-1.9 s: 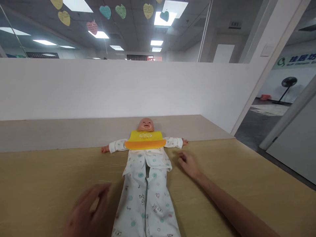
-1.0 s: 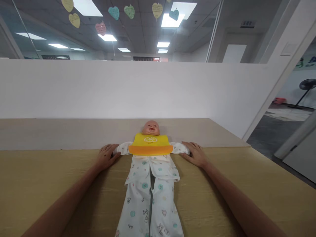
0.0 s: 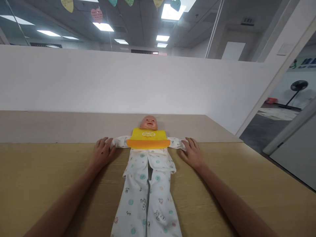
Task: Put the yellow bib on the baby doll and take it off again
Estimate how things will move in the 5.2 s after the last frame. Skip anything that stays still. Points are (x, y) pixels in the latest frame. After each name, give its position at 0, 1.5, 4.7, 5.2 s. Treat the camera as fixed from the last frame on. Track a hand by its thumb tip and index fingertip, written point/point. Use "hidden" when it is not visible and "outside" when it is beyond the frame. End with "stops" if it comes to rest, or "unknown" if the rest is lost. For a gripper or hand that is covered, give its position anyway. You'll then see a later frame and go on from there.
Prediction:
yellow bib with orange pocket: (148, 138) (148, 138) (148, 221) (148, 222)
baby doll in white pajamas: (149, 159) (148, 165) (149, 179) (150, 179)
left hand: (115, 147)/(114, 141) (139, 122)/(143, 125) (144, 166)/(142, 165) (145, 172)/(144, 168)
right hand: (181, 151)/(182, 143) (160, 125)/(155, 126) unknown

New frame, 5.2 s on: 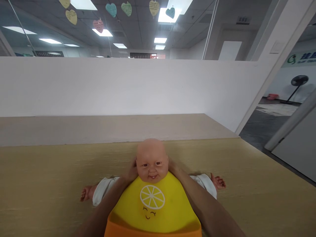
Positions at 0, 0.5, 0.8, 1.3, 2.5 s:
left hand: (148, 166)/(146, 163) (142, 160)/(146, 154) (139, 159)/(144, 151) (140, 162)/(145, 155) (148, 157)/(148, 147)

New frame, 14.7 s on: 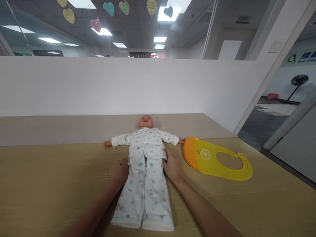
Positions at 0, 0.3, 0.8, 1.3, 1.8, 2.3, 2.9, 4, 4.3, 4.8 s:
yellow bib with orange pocket: (211, 159) (211, 159) (211, 159) (211, 159) (211, 159) (211, 159) (209, 157) (146, 162) (147, 151) (144, 138)
baby doll in white pajamas: (146, 155) (145, 155) (145, 156) (145, 157) (144, 156) (147, 166) stops
left hand: (127, 164)/(129, 163) (125, 162)/(129, 160) (124, 159)/(127, 159) (121, 163)/(122, 164) (123, 164)/(122, 165) (124, 164)/(124, 163) (122, 165)/(124, 163) (122, 140)/(130, 144) (126, 133)/(131, 127) (135, 120)/(135, 123)
right hand: (162, 158)/(162, 150) (165, 159)/(163, 152) (161, 161)/(163, 152) (166, 160)/(164, 154) (167, 167)/(164, 157) (254, 183)/(254, 179) (224, 161)/(223, 158) (174, 131)/(166, 122) (163, 104)/(153, 109) (154, 112)/(153, 113)

